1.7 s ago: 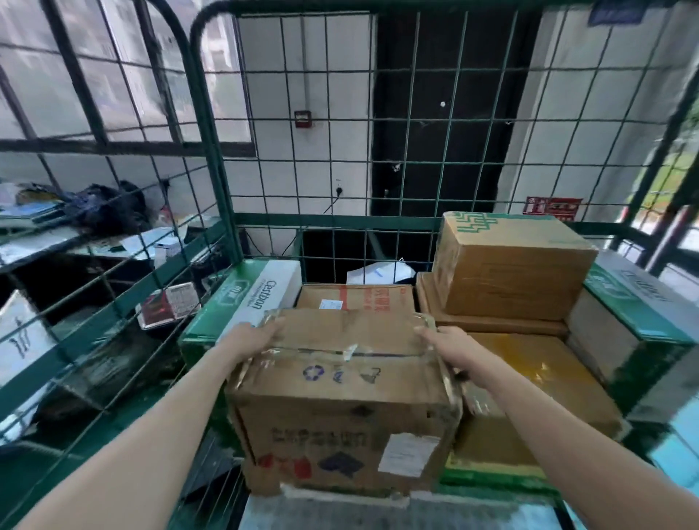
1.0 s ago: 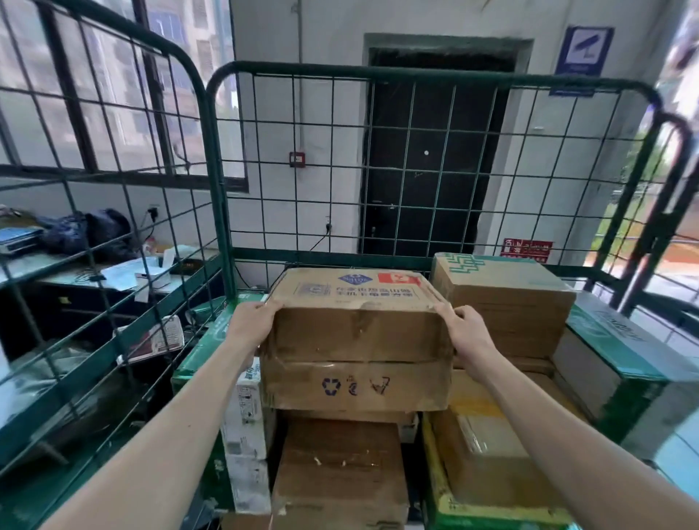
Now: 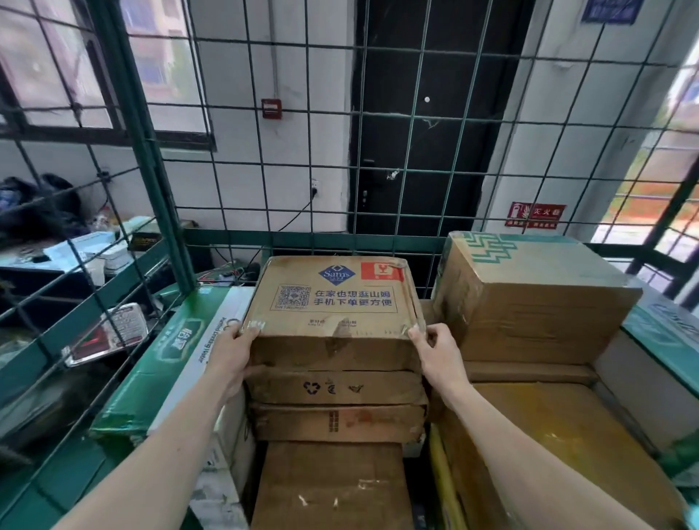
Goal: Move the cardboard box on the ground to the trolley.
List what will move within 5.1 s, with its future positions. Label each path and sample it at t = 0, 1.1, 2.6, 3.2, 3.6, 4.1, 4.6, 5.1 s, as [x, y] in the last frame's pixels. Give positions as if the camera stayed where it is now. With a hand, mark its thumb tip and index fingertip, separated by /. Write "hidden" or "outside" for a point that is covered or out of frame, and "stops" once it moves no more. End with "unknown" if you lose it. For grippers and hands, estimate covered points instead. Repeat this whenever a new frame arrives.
Sam's Club cardboard box: [335, 326] [332, 340] stops
left hand: [257, 326]/[251, 323] [500, 475]/[513, 469] unknown
right hand: [413, 329]/[419, 331] outside unknown

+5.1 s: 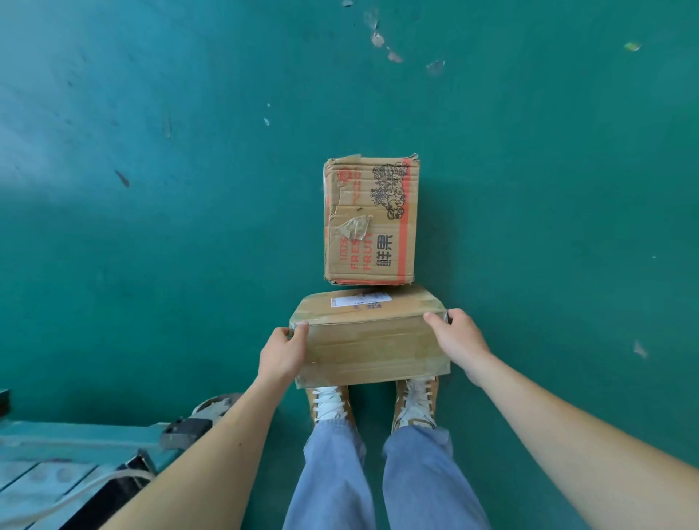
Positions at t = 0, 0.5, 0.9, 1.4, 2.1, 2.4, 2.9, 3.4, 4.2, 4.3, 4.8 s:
plain cardboard box with white label: [370, 337] [372, 363] [393, 510] hidden hidden hidden hidden hidden hidden hidden hidden
left hand: [300, 322]/[296, 335] [269, 340]/[266, 360] outside unknown
right hand: [428, 311]/[436, 322] [465, 348]/[478, 382] [617, 511]/[637, 463] unknown

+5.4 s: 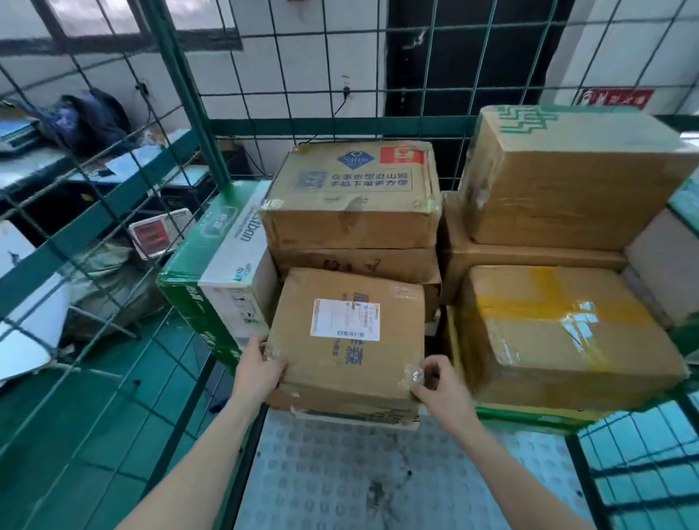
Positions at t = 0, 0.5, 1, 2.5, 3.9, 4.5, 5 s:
plain cardboard box with white label: [347, 337] [333, 342] [334, 350] stops
left hand: [288, 360]/[274, 341] [270, 361]/[263, 347] [266, 349]/[248, 337] unknown
right hand: [413, 384]/[422, 370] [379, 386]/[393, 354] [374, 379]/[396, 340] outside unknown

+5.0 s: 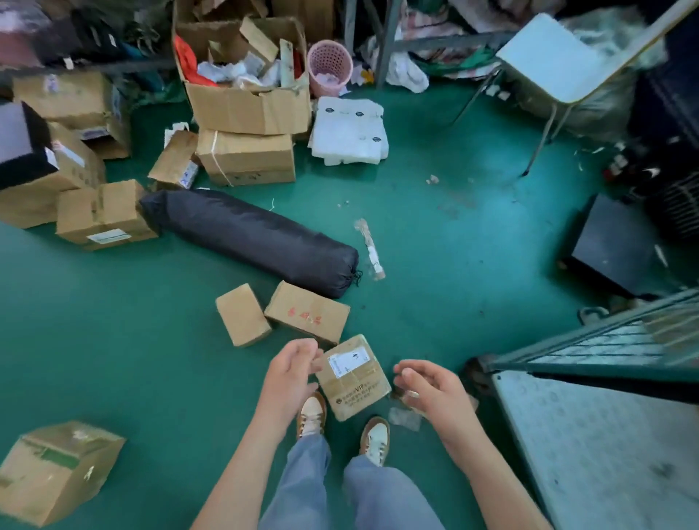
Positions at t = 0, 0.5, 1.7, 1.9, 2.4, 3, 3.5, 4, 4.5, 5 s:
taped cardboard box with VIP print: [352, 377] [352, 377] [355, 381] [365, 370] [402, 365] outside outside outside outside hidden
left hand: [313, 345]/[323, 346] [339, 352]/[338, 355] [365, 343]/[349, 347] [364, 344]/[349, 344] [405, 338]/[387, 326] [639, 472]/[567, 437] outside unknown
right hand: [406, 374]/[396, 370] [372, 387]/[367, 387] [388, 391]/[383, 389] [392, 391]/[388, 390] [443, 390]/[437, 380] outside outside unknown

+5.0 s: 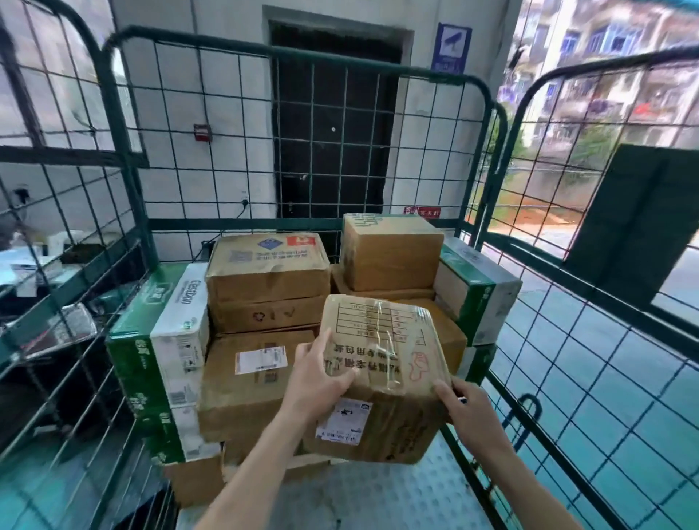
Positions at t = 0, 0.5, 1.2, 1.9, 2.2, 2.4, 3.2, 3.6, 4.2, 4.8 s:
taped cardboard box with VIP print: [379, 377] [343, 318] [169, 284] [132, 290] [142, 284] [145, 279] [157, 255] [168, 247] [171, 245] [172, 242]
left hand: [357, 371]/[331, 328] [334, 319]/[290, 284] [171, 276]/[121, 244] [97, 278]/[97, 266] [131, 277]/[104, 257] [140, 281]/[110, 255] [156, 256]/[142, 228] [167, 246]/[156, 222] [167, 247]/[157, 223] [171, 245]/[161, 220]
right hand: [433, 381]/[426, 390] [379, 303]/[372, 308] [232, 266]/[228, 270] [178, 265]/[185, 250] [179, 274]/[187, 257] [185, 262]/[192, 247] [194, 247]/[196, 231] [207, 234]/[206, 224] stops

